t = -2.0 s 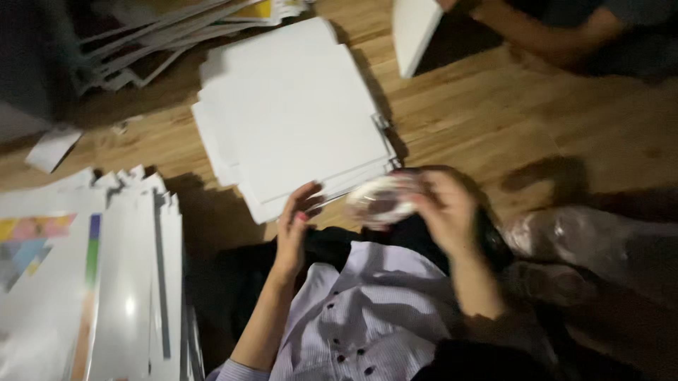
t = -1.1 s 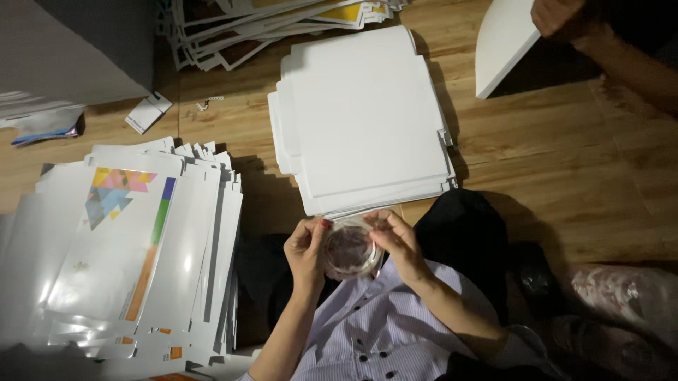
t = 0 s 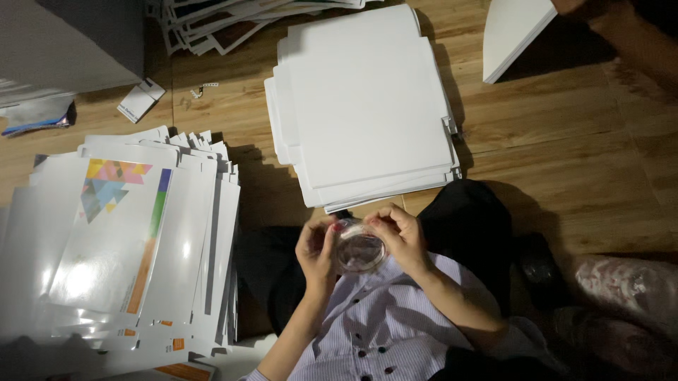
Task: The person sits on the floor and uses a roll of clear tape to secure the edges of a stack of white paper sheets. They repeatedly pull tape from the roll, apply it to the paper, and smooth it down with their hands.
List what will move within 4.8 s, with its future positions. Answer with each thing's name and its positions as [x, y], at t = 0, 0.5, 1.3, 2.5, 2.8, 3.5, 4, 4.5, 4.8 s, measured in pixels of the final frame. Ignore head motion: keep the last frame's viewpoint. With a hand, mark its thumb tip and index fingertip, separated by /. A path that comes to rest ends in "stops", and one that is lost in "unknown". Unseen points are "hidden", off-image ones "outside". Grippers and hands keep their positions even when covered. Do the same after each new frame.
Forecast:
roll of white tape: [359, 250] [356, 248] [351, 248] [374, 228] [367, 225] [371, 241] [352, 251] [354, 259] [347, 258]
clear plastic wrapper: [359, 250] [356, 248] [351, 248] [374, 228] [364, 225] [371, 241] [352, 249] [354, 257] [346, 257]
left hand: [335, 224]/[334, 222] [347, 230]/[342, 225] [340, 242]/[337, 230] [276, 228]/[276, 228] [325, 213]/[325, 199] [344, 230]/[344, 225] [321, 223]/[326, 221] [340, 238]/[340, 226] [339, 243]/[340, 243]
right hand: [365, 222]/[364, 221] [372, 214]/[362, 219] [377, 214]/[374, 215] [408, 202]/[404, 205] [393, 213]/[390, 213] [390, 212]/[387, 217] [373, 221]/[371, 223] [355, 238]/[354, 233] [349, 245]/[353, 244]

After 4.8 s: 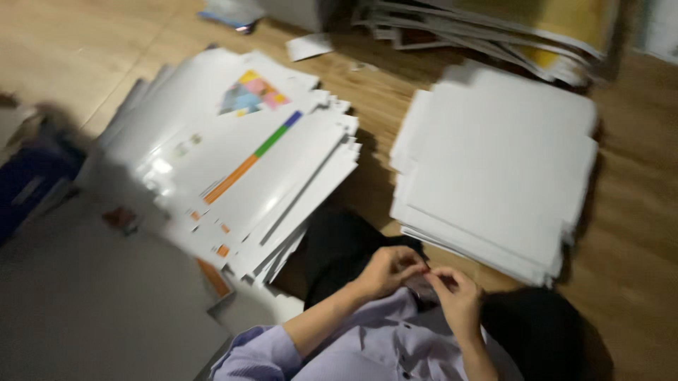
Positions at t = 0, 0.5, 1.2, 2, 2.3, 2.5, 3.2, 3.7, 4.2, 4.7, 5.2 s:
roll of white tape: [421, 285] [400, 287] [431, 255] [442, 297] [454, 303] [470, 284] [452, 289] [413, 320] [453, 292] [421, 307] [406, 309]
clear plastic wrapper: [421, 284] [399, 285] [433, 252] [448, 305] [455, 301] [470, 284] [452, 289] [413, 320] [453, 292] [421, 306] [406, 307]
left hand: [424, 268]/[424, 269] [403, 260]/[401, 264] [428, 239]/[424, 219] [433, 259]/[435, 260] [422, 240]/[437, 252] [456, 277]/[463, 245] [458, 275]/[459, 270] [410, 304]/[410, 302] [460, 268]/[460, 273] [429, 287]/[431, 286] [409, 286]/[409, 291]
right hand: [428, 276]/[432, 277] [401, 259]/[402, 260] [465, 241]/[474, 239] [496, 292]/[498, 277] [491, 278]/[490, 269] [482, 270]/[480, 266] [463, 280]/[467, 278] [427, 303]/[427, 311] [477, 296]/[482, 279] [439, 290]/[439, 293] [412, 291]/[416, 296]

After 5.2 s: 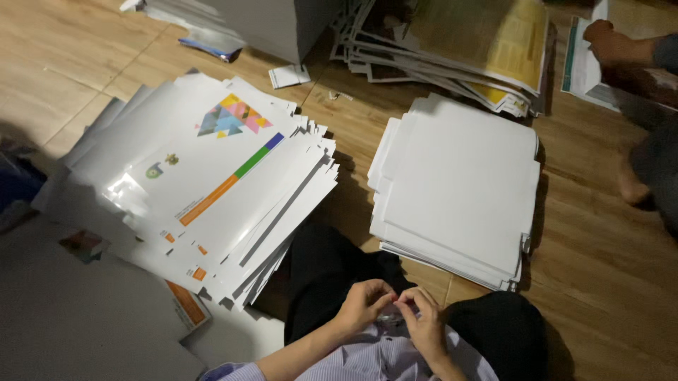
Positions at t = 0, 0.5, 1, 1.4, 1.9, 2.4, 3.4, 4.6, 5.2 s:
roll of white tape: [392, 319] [421, 315] [457, 310] [440, 300] outside outside [448, 305] [451, 320] [449, 329]
clear plastic wrapper: [392, 316] [418, 315] [451, 313] [438, 309] [462, 363] outside hidden hidden hidden
left hand: [394, 297]/[394, 302] [371, 292]/[374, 284] [407, 282]/[411, 264] [405, 314]/[407, 299] [430, 350]/[446, 338] outside/[498, 321] [441, 296]/[435, 311] [450, 317]/[444, 318] [457, 322]/[453, 315]
right hand: [397, 300]/[401, 305] [363, 323]/[368, 330] [531, 323]/[526, 323] [525, 331]/[484, 297] outside outside [468, 307]/[445, 306] [465, 324]/[456, 332] [461, 311]/[457, 328]

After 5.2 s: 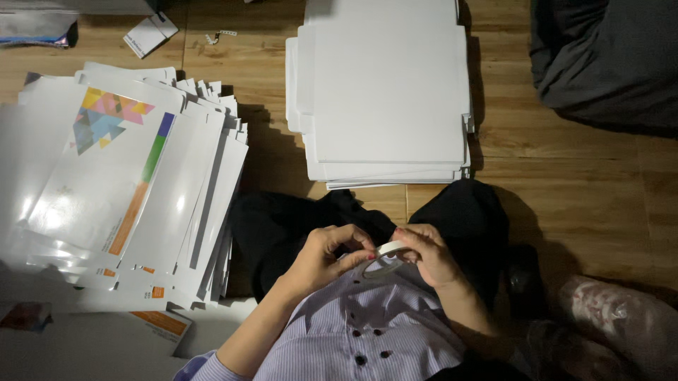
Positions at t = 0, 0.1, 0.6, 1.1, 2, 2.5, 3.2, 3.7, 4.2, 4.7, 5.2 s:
roll of white tape: [383, 259] [383, 266] [381, 274] [375, 279] [377, 248] [361, 190] [350, 183] [351, 184] [351, 184] [349, 185] [369, 173]
left hand: [379, 257]/[376, 250] [379, 261]/[374, 253] [381, 260]/[382, 256] [373, 270]/[365, 262] [351, 231]/[350, 230] [315, 177]/[312, 173] [313, 162]/[309, 164] [312, 163]/[309, 164] [314, 159]/[309, 164] [322, 158]/[303, 163] [325, 160]/[308, 163]
right hand: [397, 232]/[398, 250] [395, 232]/[397, 250] [393, 234]/[392, 245] [369, 237]/[374, 253] [359, 233]/[360, 230] [344, 181]/[348, 180] [336, 163]/[339, 163] [339, 165]/[340, 164] [339, 165]/[340, 164] [338, 168]/[342, 167] [351, 156]/[357, 155]

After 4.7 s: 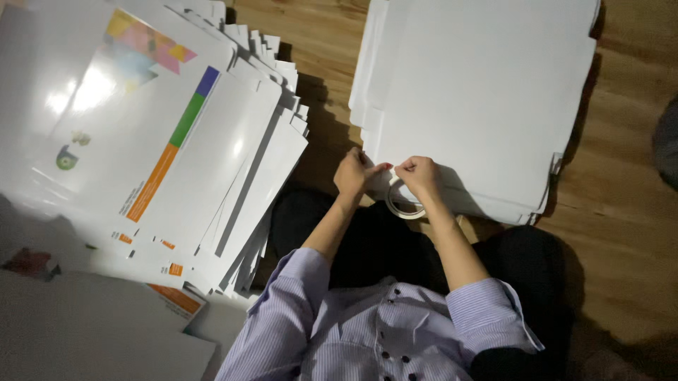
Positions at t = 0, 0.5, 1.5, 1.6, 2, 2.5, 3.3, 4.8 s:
roll of white tape: [407, 198] [438, 195] [559, 215] [559, 216] [553, 220] [552, 221] [553, 221] [543, 218]
left hand: [390, 167]/[364, 163] [390, 166]/[368, 162] [394, 168]/[370, 165] [394, 166]/[371, 164] [392, 166]/[367, 163] [392, 165]/[365, 163] [393, 165]/[367, 162] [399, 198]/[389, 155]
right hand: [396, 171]/[400, 170] [423, 171]/[429, 170] [539, 201]/[543, 200] [540, 202]/[543, 202] [537, 201]/[538, 198] [538, 201]/[540, 198] [541, 201]/[541, 198] [535, 199]/[535, 198]

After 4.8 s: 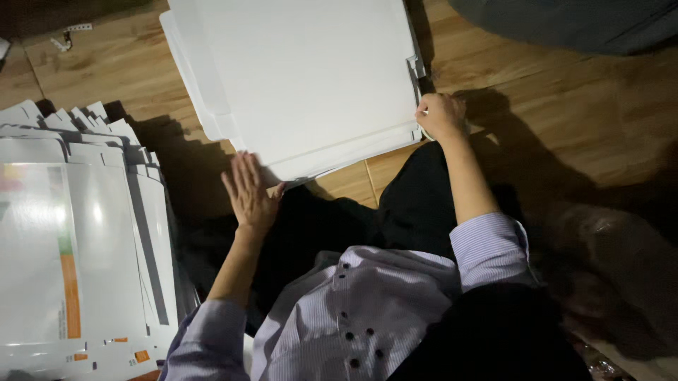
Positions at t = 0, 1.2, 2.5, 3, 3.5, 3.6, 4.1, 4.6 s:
roll of white tape: [434, 125] hidden hidden [444, 196] [396, 174] [446, 219] [326, 197] [348, 183]
white die-cut sheet with printed face: [302, 69] [297, 68] [293, 60] [297, 79] [216, 166] [187, 156] [47, 101] [38, 269]
white die-cut sheet: hidden hidden hidden hidden [279, 94] [279, 94] [279, 94] [292, 76]
left hand: [289, 185]/[250, 155] [385, 142]/[379, 102] [323, 166]/[329, 155] [331, 160]/[337, 152] [293, 210]/[220, 233] [276, 197]/[204, 202] [85, 238]/[92, 213] [36, 354]/[26, 378]
right hand: [418, 112]/[418, 111] [442, 98]/[466, 104] [402, 211]/[414, 187] [378, 185]/[389, 143] [394, 145]/[397, 160] [411, 156]/[419, 168] [297, 144]/[296, 142] [353, 151]/[349, 157]

